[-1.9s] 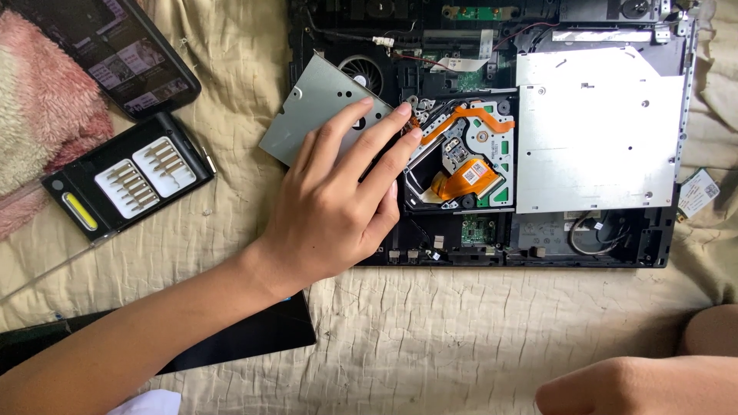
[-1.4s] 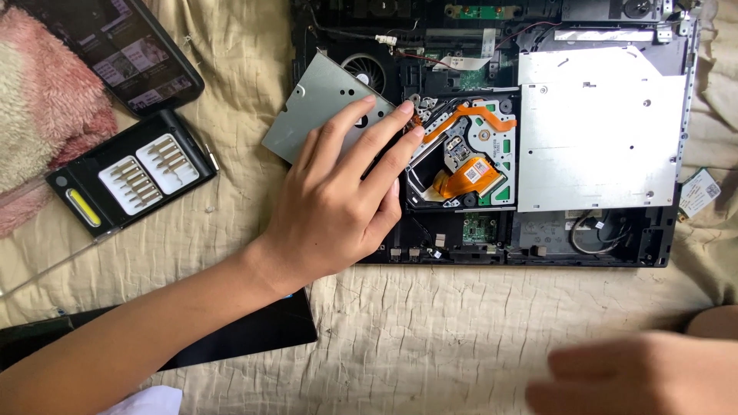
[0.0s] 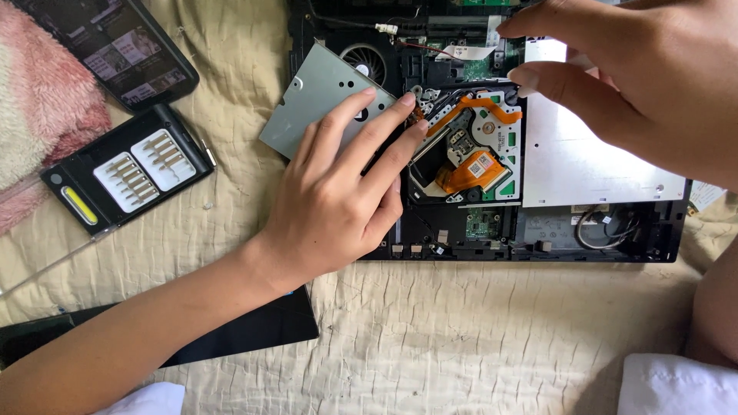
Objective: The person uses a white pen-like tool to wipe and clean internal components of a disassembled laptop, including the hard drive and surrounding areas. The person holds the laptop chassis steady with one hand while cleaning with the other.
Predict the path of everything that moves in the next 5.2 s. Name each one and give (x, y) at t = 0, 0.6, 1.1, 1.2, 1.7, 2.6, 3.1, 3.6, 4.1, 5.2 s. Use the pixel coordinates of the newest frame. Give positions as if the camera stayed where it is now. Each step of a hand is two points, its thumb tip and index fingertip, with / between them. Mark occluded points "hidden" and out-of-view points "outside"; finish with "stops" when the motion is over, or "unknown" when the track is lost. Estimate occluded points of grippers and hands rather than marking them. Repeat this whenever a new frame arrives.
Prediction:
white pen-like screwdriver: hidden (590, 79) (587, 77) (588, 79) (556, 76) (561, 70) (553, 74) (563, 68) (557, 71) (609, 62)
right hand: (518, 72)/(511, 27) (523, 80)/(508, 46) (522, 78)/(508, 43) (519, 81)/(507, 45) (530, 90)/(504, 57) (526, 91)/(508, 39) (516, 71)/(516, 42) (513, 74)/(513, 43) (521, 83)/(512, 53) (539, 77)/(533, 42)

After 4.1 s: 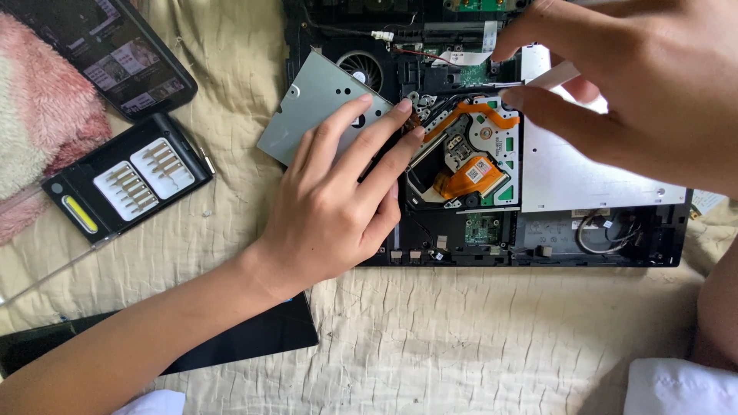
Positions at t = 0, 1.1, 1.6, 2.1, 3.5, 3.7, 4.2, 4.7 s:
white pen-like screwdriver: (553, 77) (606, 67) (675, 87) outside (580, 147) (580, 144) (577, 139) (577, 148)
left hand: (387, 168)/(417, 134) (387, 171)/(418, 132) (388, 171)/(418, 130) (398, 175)/(426, 132) (399, 167)/(428, 124) stops
right hand: (517, 90)/(508, 60) (536, 83)/(530, 48) unknown

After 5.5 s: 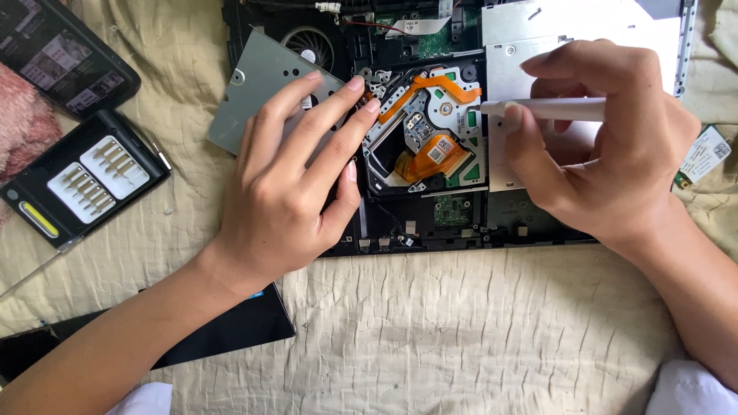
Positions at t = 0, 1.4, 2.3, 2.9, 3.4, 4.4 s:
left hand: (348, 154)/(375, 105) (348, 153)/(374, 106) (345, 153)/(372, 108) (345, 153)/(372, 108) (345, 153)/(372, 108) (350, 155)/(358, 88)
right hand: (517, 99)/(547, 68) (515, 106)/(539, 76) (519, 95)/(530, 67) (527, 95)/(549, 56) (520, 103)/(545, 67) (519, 99)/(552, 70)

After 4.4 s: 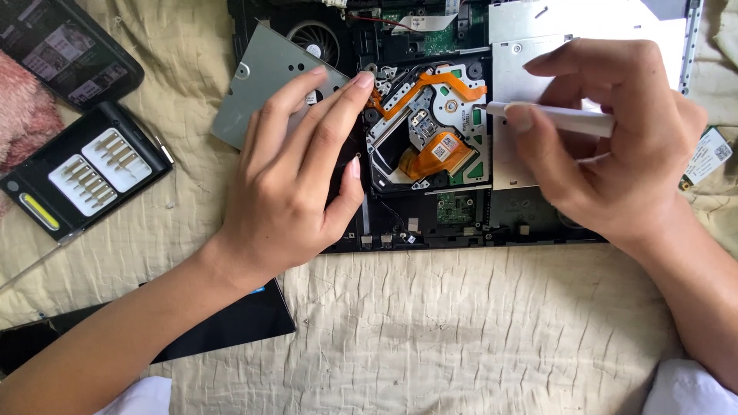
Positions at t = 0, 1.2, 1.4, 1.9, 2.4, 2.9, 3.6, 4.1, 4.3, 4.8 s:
white pen-like screwdriver: (551, 118) (553, 122) (554, 122) (555, 121) (555, 123) (554, 125) (554, 127) (532, 124) (532, 119) (525, 118)
right hand: (525, 98)/(558, 69) (526, 99)/(543, 82) (518, 102)/(545, 79) (524, 100)/(550, 78) (522, 100)/(541, 81) (529, 98)/(544, 81) (526, 105)/(548, 85) (493, 121)/(512, 112) (496, 114)/(511, 108) (491, 114)/(506, 104)

